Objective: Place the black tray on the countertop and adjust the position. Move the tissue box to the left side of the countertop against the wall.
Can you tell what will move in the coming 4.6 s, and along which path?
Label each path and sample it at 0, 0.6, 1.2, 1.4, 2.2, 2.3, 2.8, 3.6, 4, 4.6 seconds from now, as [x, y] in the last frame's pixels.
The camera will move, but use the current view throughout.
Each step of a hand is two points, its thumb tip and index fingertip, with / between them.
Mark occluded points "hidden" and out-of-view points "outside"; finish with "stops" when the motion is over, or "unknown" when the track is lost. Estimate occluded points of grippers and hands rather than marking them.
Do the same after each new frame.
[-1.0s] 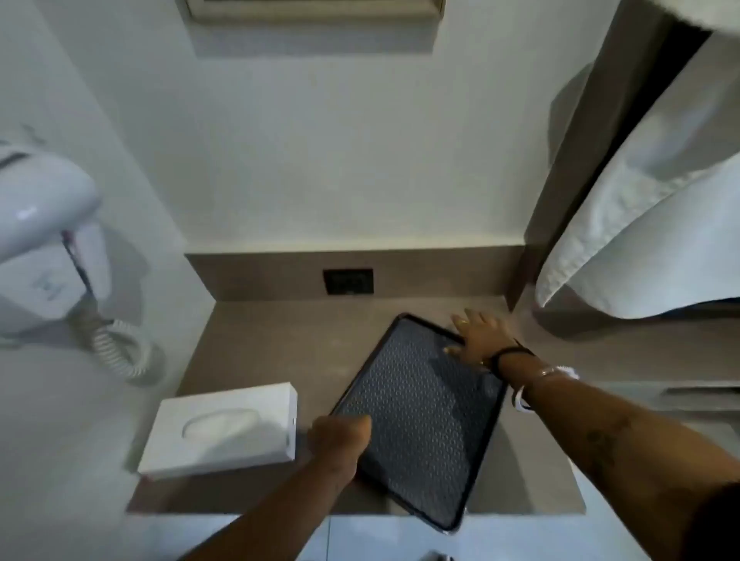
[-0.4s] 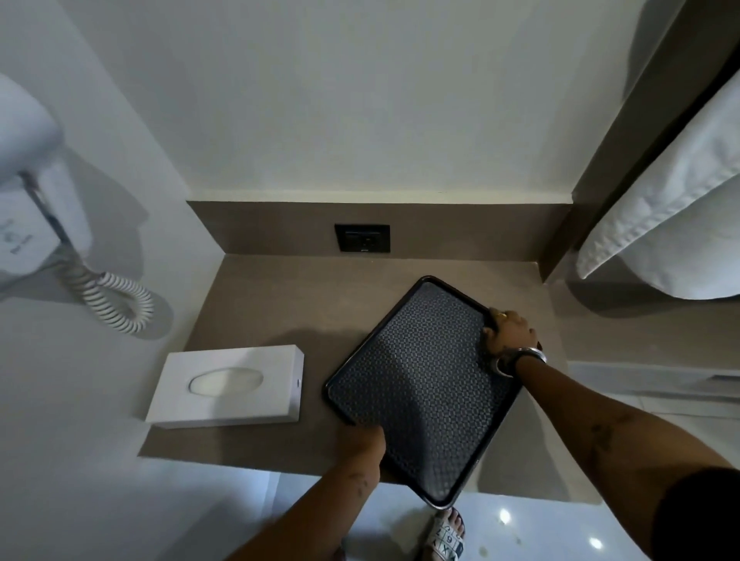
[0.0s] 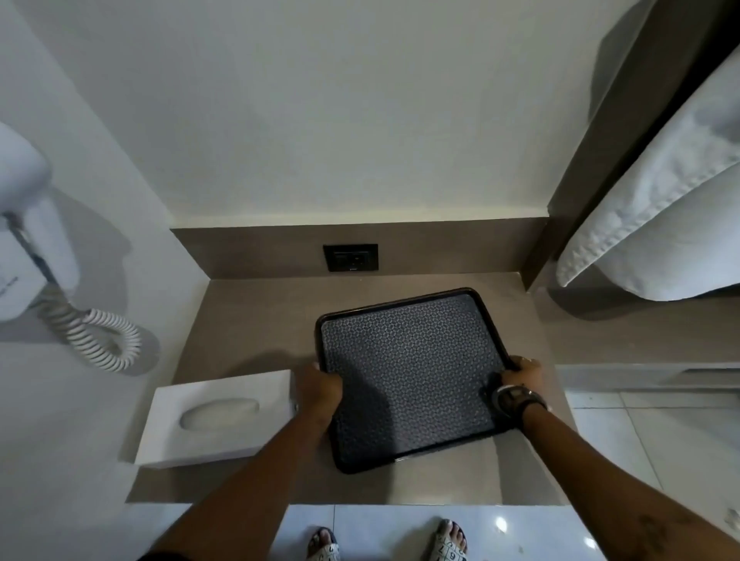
black rectangular tray: [414, 376] [403, 376] [407, 374] [405, 370] [397, 327] stops
white tissue box: [219, 416] [219, 416] [219, 416] [219, 416] [219, 416] [219, 416] [219, 416] [217, 340] [213, 333] [206, 327]
left hand: [335, 374]/[336, 377] [323, 366]/[328, 371] [392, 462]/[368, 420] [393, 458]/[370, 415] [382, 392]/[362, 360] [382, 392]/[361, 359] [277, 449]/[269, 358] [249, 340]/[191, 309] [249, 323]/[186, 309] [245, 343]/[216, 315]
right hand: [504, 379]/[504, 371] [494, 394]/[494, 383] [399, 467]/[419, 427] [397, 460]/[416, 422] [393, 392]/[407, 361] [393, 394]/[407, 361] [343, 470]/[347, 425] [333, 465]/[338, 421] stops

